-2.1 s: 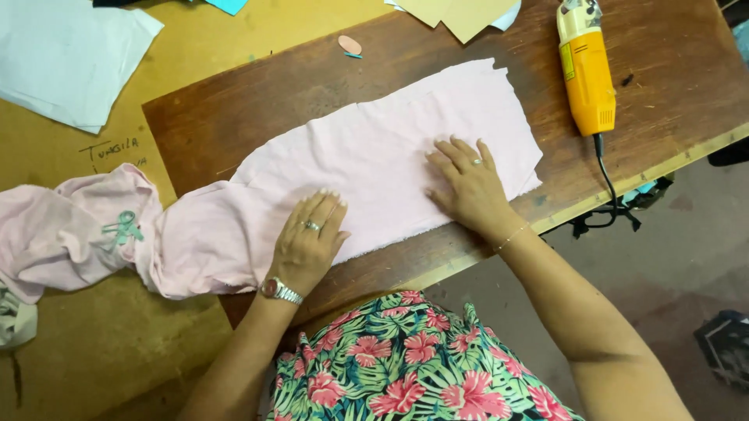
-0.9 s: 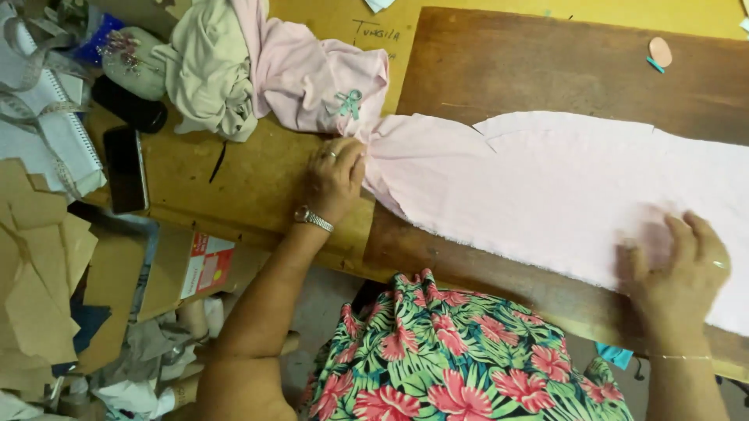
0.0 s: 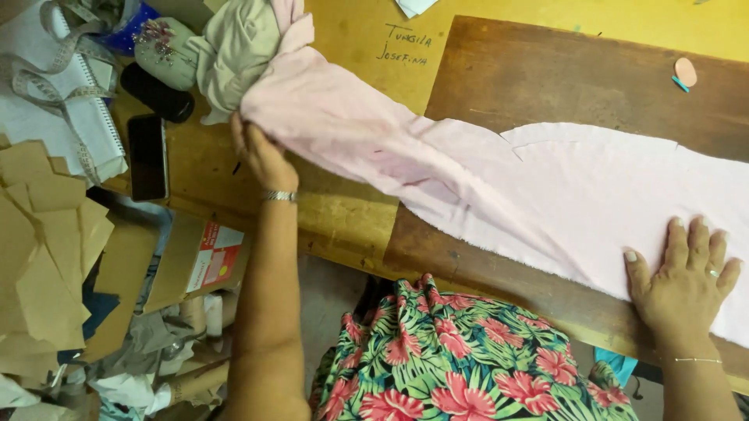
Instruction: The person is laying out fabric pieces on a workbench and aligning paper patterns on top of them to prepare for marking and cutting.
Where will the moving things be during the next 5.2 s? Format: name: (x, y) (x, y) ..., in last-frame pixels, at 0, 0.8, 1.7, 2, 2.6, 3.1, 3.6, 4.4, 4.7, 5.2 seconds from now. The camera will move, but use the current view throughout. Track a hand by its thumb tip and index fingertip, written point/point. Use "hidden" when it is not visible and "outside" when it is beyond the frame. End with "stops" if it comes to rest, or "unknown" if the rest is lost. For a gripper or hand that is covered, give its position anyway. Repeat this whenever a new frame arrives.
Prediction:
long pink fabric piece: (538, 199) (543, 191) (547, 198) (552, 202) (565, 214) (598, 220) (673, 207) (642, 210) (625, 207) (626, 209)
left hand: (257, 122)/(244, 106) (358, 170)/(341, 140) (397, 193)/(420, 181) (523, 149)/(528, 143) (542, 156)/(545, 159) (575, 150)/(576, 174) (564, 204)/(578, 219) (509, 261)/(509, 242) (510, 246)/(510, 241) (506, 226)/(502, 226)
right hand: (630, 253)/(680, 222) (629, 250)/(673, 219) (666, 288)/(670, 274) outside outside outside outside outside outside outside

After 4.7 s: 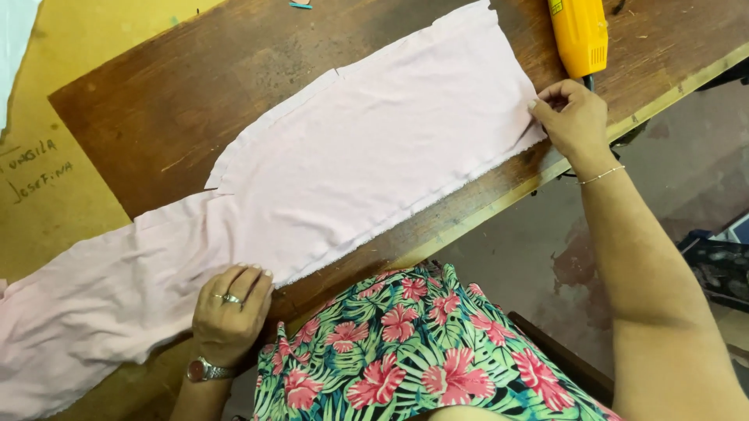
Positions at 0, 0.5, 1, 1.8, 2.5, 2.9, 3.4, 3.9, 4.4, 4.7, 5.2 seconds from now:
long pink fabric piece: (298, 187) (293, 194) (286, 200) (274, 212) (307, 178) (287, 209) stops
yellow electric fabric cutter: (578, 21) (578, 21) (578, 21) (578, 21) (578, 21) (578, 21) (578, 21) outside outside stops
tan paper pattern with shallow curve: outside outside outside outside outside outside outside outside outside outside (409, 137)
left hand: (271, 278)/(267, 274) (232, 285)/(232, 286) (233, 296)/(234, 300) (227, 191)/(213, 178) (327, 230)/(293, 174) (315, 261)/(277, 195) (304, 292)/(274, 236) (376, 71)/(368, 28) outside outside (315, 225)/(307, 212)
right hand: (534, 102)/(541, 104) (525, 104)/(534, 97) (518, 113)/(529, 107) (404, 212)/(397, 205) (427, 177)/(445, 119) (431, 170)/(466, 104) (523, 91)/(574, 37) (569, 21)/outside (592, 77)/(633, 14) (569, 126)/(567, 91) (489, 139)/(495, 88)

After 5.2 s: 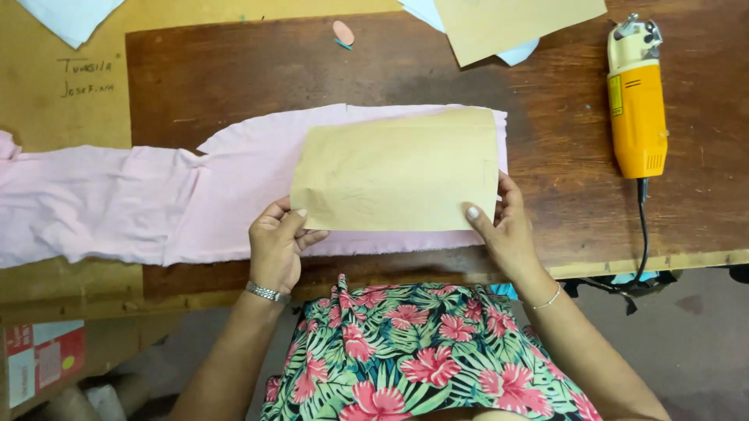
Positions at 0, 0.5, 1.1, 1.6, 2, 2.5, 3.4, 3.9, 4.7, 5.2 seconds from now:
tan paper pattern with shallow curve: (398, 173) (369, 197) (372, 198) (374, 198) (384, 181) (395, 177) (408, 187) (408, 191) (415, 187) (415, 187)
left hand: (301, 214)/(301, 203) (298, 219)/(286, 199) (298, 224)/(296, 208) (301, 226)/(298, 211) (306, 211)/(304, 201) (322, 218)/(314, 199) (329, 224)/(332, 221) (329, 225)/(333, 224) (384, 241)/(379, 201) (280, 263)/(258, 243)
right hand: (474, 210)/(499, 173) (478, 131)/(478, 116) (484, 119)/(482, 105) (500, 136)/(500, 115) (486, 210)/(494, 204) (474, 208)/(484, 197) (489, 219)/(497, 203) (485, 221)/(493, 205) (425, 198)/(452, 149) (431, 195)/(464, 143)

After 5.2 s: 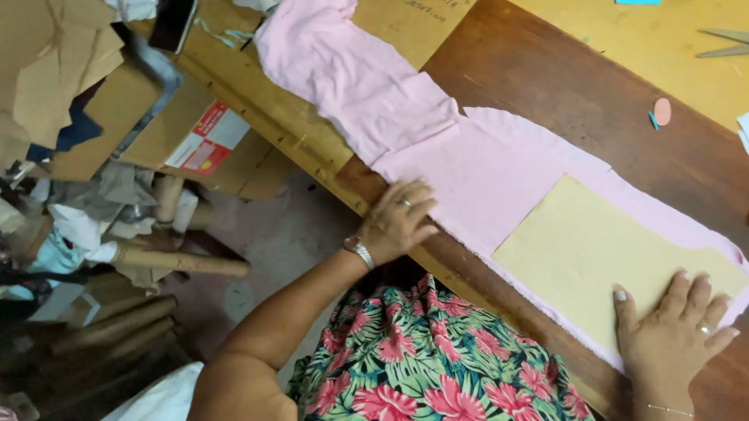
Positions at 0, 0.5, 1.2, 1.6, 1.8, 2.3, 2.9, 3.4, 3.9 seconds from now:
long pink fabric piece: (480, 175) (466, 180) (426, 117) (456, 130) (451, 114) (426, 114) (425, 134) (441, 131) (473, 180)
left hand: (439, 231)/(439, 204) (346, 103)/(343, 86) (427, 186)/(436, 169) (335, 19)/(324, 15) (298, 3)/outside outside (321, 111)/(334, 114) (343, 106)/(359, 103) outside/(260, 13)
right hand: (621, 290)/(688, 273) (635, 296)/(685, 272) (465, 176)/(483, 160) (421, 140)/(431, 127) (440, 142)/(452, 141) (557, 171)/(564, 167) (506, 192)/(511, 174) (453, 200)/(458, 174) (640, 312)/(673, 326)

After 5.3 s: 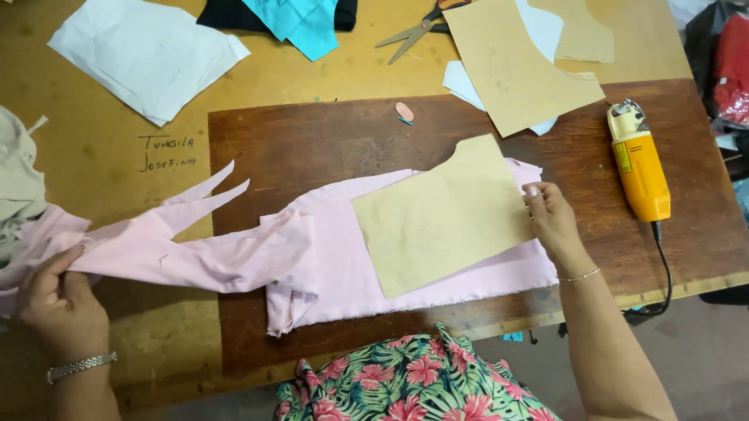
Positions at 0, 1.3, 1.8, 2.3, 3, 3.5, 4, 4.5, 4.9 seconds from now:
long pink fabric piece: (322, 251) (355, 243) stops
tan paper pattern with shallow curve: (442, 222) (465, 176) stops
tan paper pattern with deep curve: (506, 68) (544, 101) (540, 136) (534, 191) (472, 249) stops
left hand: (65, 276)/(77, 250) (329, 297)/(330, 284) (325, 303)/(327, 299) (366, 302)/(340, 235) (385, 253)/(373, 225) (387, 256)/(373, 226) (388, 252)/(372, 225) (389, 253)/(373, 226) (390, 257)/(376, 231)
right hand: (526, 194)/(525, 193) (542, 121)/(539, 125) unknown

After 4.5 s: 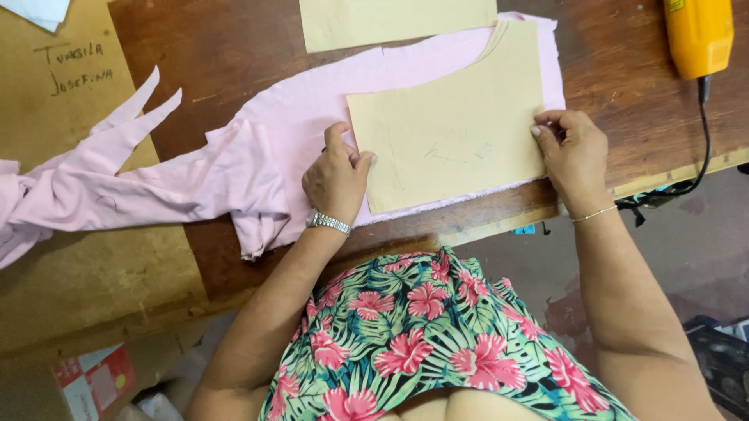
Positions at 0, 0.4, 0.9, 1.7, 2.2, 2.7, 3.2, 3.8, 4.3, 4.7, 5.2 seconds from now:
tan paper pattern with shallow curve: (398, 18) (398, 18) (398, 18) (398, 18) (398, 18) outside outside outside stops
tan paper pattern with deep curve: (451, 136) (454, 141) (455, 139) (448, 135) (448, 135) (448, 135) (448, 135) (446, 128) (461, 144) (468, 143) (419, 53)
left hand: (367, 158)/(344, 128) (369, 162)/(349, 133) (369, 162)/(346, 133) (412, 191)/(406, 174) (395, 175)/(388, 156) (326, 98)/(320, 69) (337, 95)/(331, 70) (343, 122)/(337, 100) (394, 209)/(380, 176) (394, 202)/(377, 172) (388, 202)/(364, 156)
right hand: (539, 127)/(540, 117) (538, 134)/(541, 121) (537, 138)/(542, 121) (549, 23)/(539, 5) (535, 27)/(531, 16) outside outside (497, 42)/(510, 34) (521, 68)/(551, 46) (525, 60)/(525, 58) outside

